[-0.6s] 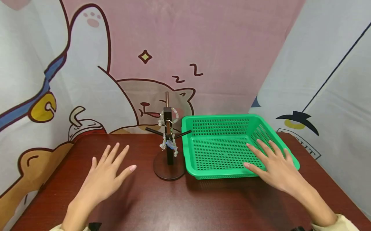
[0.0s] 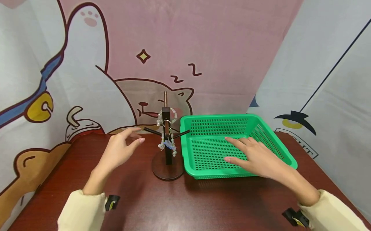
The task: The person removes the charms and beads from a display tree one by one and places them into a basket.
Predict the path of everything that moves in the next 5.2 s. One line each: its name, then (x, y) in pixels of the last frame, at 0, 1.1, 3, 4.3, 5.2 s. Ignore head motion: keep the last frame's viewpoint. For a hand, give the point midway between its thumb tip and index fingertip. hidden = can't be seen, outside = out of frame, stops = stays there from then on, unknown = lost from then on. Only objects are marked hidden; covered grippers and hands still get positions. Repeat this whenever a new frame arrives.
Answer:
blue charm keychain: (169, 141) (169, 141) (171, 142) (183, 150) (205, 155)
left hand: (146, 135) (151, 129) stops
right hand: (230, 149) (191, 138) (178, 130) (189, 136) (214, 143)

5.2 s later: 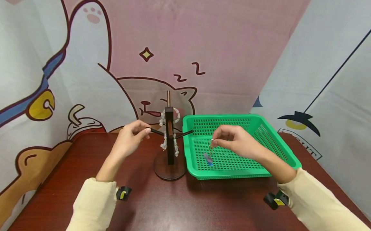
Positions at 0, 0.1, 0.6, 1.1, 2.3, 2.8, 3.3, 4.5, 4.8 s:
blue charm keychain: (209, 156) (209, 158) (209, 165) (203, 169) stops
right hand: (218, 143) (218, 145) (218, 153) (217, 153) (194, 144) (185, 146) (181, 148) (181, 146) (182, 144)

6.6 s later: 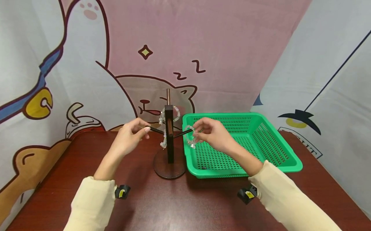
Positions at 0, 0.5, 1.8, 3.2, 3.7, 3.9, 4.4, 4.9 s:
clear bead bracelet: (191, 136) (201, 135) (225, 156) (217, 164) stops
right hand: (198, 132) (208, 131) (230, 151) (226, 145) (213, 141) (208, 140) (200, 134) (194, 133)

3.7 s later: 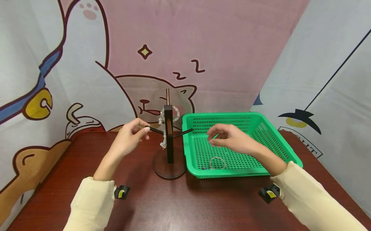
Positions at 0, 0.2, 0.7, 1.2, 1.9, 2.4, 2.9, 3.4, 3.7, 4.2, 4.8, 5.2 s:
pink and white bead bracelet: (171, 114) (171, 114) (171, 114) (171, 114) (171, 114) (171, 114) (171, 114) (174, 116) (177, 117) (177, 119) (173, 120) (173, 120)
left hand: (153, 128) (153, 129) (153, 129) (153, 128) (152, 126) (167, 133) (175, 136) (164, 135) (156, 131) (147, 126) (142, 119) (141, 119)
right hand: (213, 140) (208, 140) (200, 134) (194, 133) (194, 132) (194, 132) (194, 133) (195, 139) (194, 145) (185, 152) (171, 158) (172, 154)

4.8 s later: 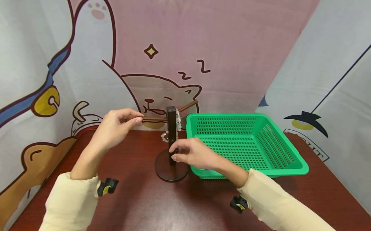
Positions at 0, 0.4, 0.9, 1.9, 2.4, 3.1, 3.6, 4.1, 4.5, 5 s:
pink and white bead bracelet: (178, 120) (178, 120) (178, 120) (178, 121) (179, 121) (180, 119) (184, 116) (192, 111) (197, 109) (208, 118)
right hand: (175, 158) (177, 154) (187, 140) (182, 125) (182, 124) (188, 121) (193, 119) (202, 114) (207, 111) (213, 113)

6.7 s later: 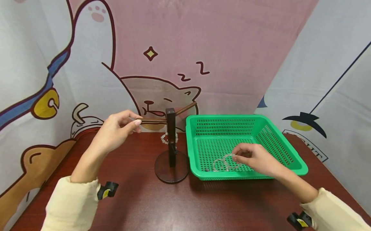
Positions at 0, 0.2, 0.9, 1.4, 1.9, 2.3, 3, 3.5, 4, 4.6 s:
pink and white bead bracelet: (231, 162) (230, 164) (221, 167) stops
left hand: (146, 121) (146, 121) (145, 121) (146, 122) (146, 122) (146, 121) (146, 121) (152, 129) (171, 149) (176, 155)
right hand: (237, 159) (237, 161) (233, 152) (221, 142) (210, 130) (205, 117) (195, 108) (196, 108) (198, 111) (199, 113)

